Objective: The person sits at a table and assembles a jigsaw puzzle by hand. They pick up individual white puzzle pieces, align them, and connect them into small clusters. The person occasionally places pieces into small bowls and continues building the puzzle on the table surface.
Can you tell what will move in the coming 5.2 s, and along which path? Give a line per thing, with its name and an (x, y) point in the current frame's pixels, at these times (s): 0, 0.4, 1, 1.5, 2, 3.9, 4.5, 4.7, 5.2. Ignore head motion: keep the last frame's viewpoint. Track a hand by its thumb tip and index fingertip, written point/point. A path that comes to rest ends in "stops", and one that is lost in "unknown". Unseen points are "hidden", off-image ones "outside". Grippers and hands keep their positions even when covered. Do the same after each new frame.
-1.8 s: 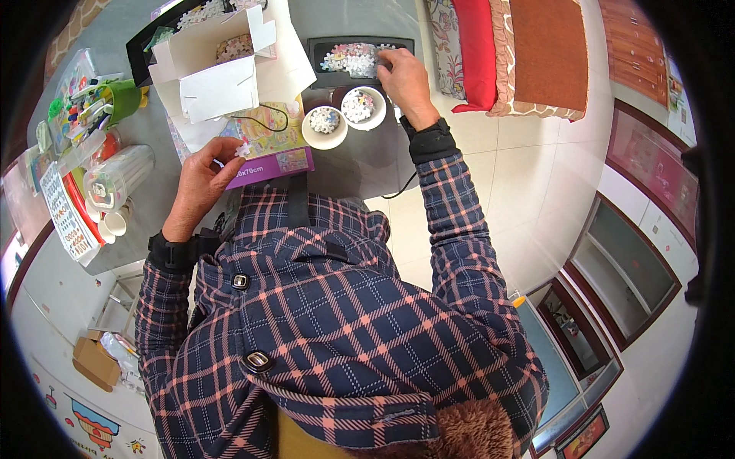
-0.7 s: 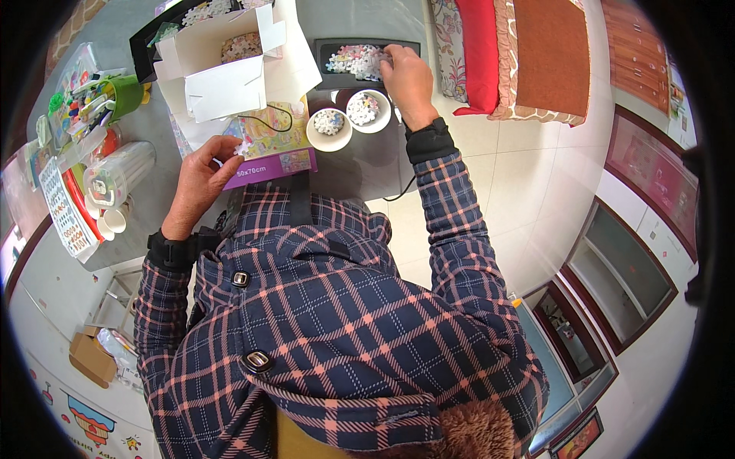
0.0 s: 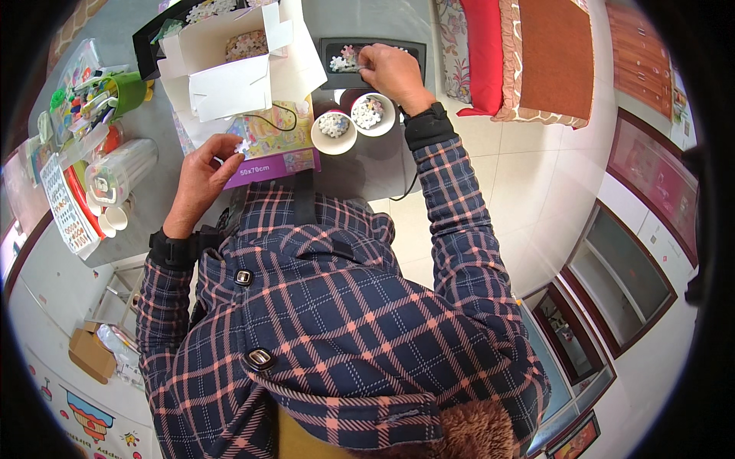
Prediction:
small bunch of puzzle pieces: (362, 62) (374, 70) (392, 135) stops
left hand: (240, 158)/(238, 142) (239, 157)/(237, 142) (239, 159)/(238, 144) (238, 165)/(236, 151) (235, 165)/(234, 150) (301, 146)/(311, 133) (264, 147)/(269, 132) (263, 147)/(268, 132) (255, 147)/(258, 135)
right hand: (365, 69)/(366, 63) (381, 71)/(386, 70) (398, 136)/(398, 133) (390, 149)/(392, 138) (380, 151)/(381, 141) (392, 150)/(390, 152) stops

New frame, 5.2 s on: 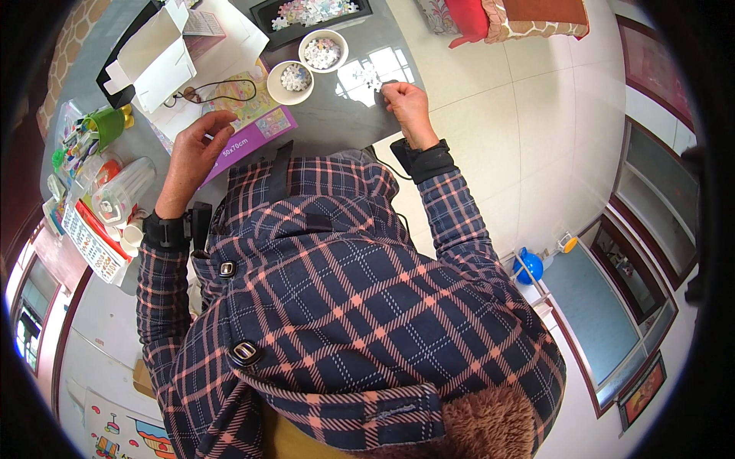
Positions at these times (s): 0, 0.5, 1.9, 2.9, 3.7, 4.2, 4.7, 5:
white puzzle piece: (374, 83) (372, 73) (374, 78) (378, 75) (381, 90) (376, 80) (360, 63) (362, 62)
left hand: (229, 130)/(230, 118) (220, 142)/(216, 130) (217, 138)/(215, 128) (214, 133)/(212, 128) (208, 133)/(205, 130) (206, 144)/(203, 134) (208, 157)/(204, 145) (206, 161)/(200, 150)
right hand: (383, 89)/(382, 93) (371, 82)/(382, 70) (378, 78)/(383, 74) (385, 79)/(387, 78) (387, 92)/(387, 90) (382, 91)/(383, 83) (359, 68)/(359, 55) (370, 62)/(369, 59)

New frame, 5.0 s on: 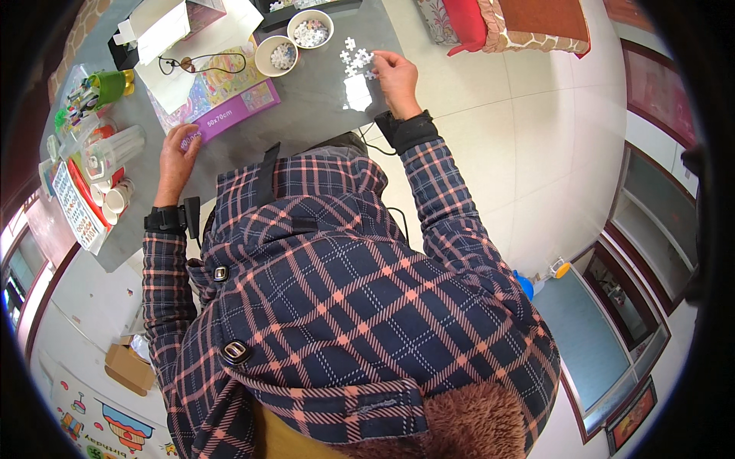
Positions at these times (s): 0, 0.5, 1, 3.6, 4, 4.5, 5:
white puzzle piece: (365, 56) (370, 62) (375, 68) (345, 64) stops
left hand: (198, 139)/(195, 127) (196, 137)/(194, 128) (192, 134)/(191, 126) (180, 179)/(176, 170) (180, 208)/(178, 201) (185, 240)/(185, 234) (202, 262)/(201, 258)
right hand: (373, 57)/(373, 54) (378, 62)/(374, 59) (382, 65)/(376, 63) (343, 71)/(348, 55) (350, 67)/(352, 51) (352, 65)/(355, 54) (352, 67)/(352, 59)

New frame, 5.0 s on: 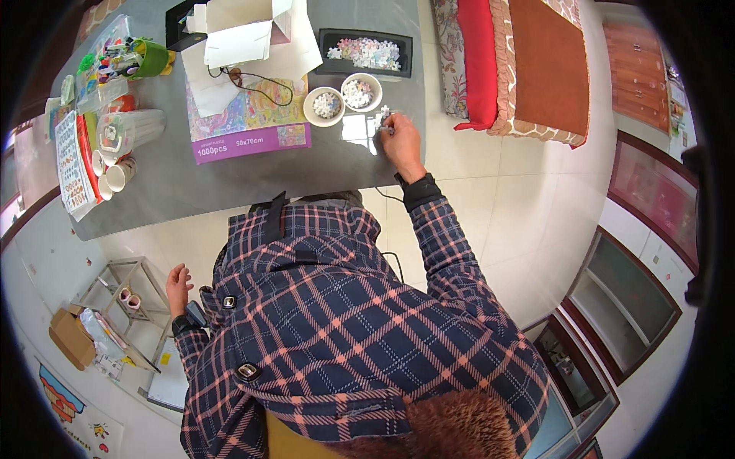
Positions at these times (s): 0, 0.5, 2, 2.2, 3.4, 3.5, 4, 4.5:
white puzzle piece: (386, 127) (388, 129) (378, 143) (403, 132) (388, 142) (383, 131) hidden hidden
left hand: (184, 268)/(183, 263) (191, 281)/(191, 276) (213, 202)/(198, 192) (213, 203)/(197, 192) (213, 195)/(198, 185) stops
right hand: (386, 132)/(389, 124) (384, 130)/(389, 125) (375, 142)/(377, 138) (394, 129)/(397, 126) (387, 144)/(391, 140) (385, 138)/(386, 134) (376, 125)/(382, 101) (374, 124)/(377, 115)

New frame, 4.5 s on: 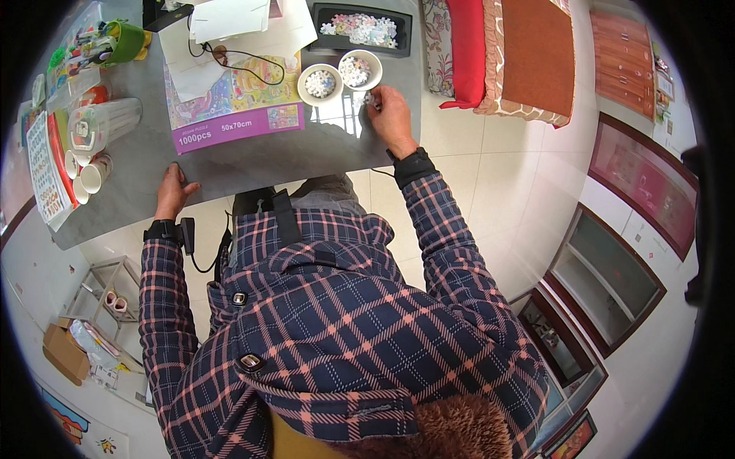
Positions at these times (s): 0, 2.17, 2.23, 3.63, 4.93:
small bunch of puzzle pieces: (371, 100) (388, 81) (389, 76) hidden hidden
left hand: (196, 185)/(178, 179) (198, 182)/(180, 176) (198, 182)/(180, 175) (204, 176)/(188, 168) (229, 308)/(228, 299)
right hand: (371, 107)/(374, 98) (389, 86)/(392, 85) (395, 74)/(398, 73) (348, 107)/(352, 78) (206, 262)/(199, 257)

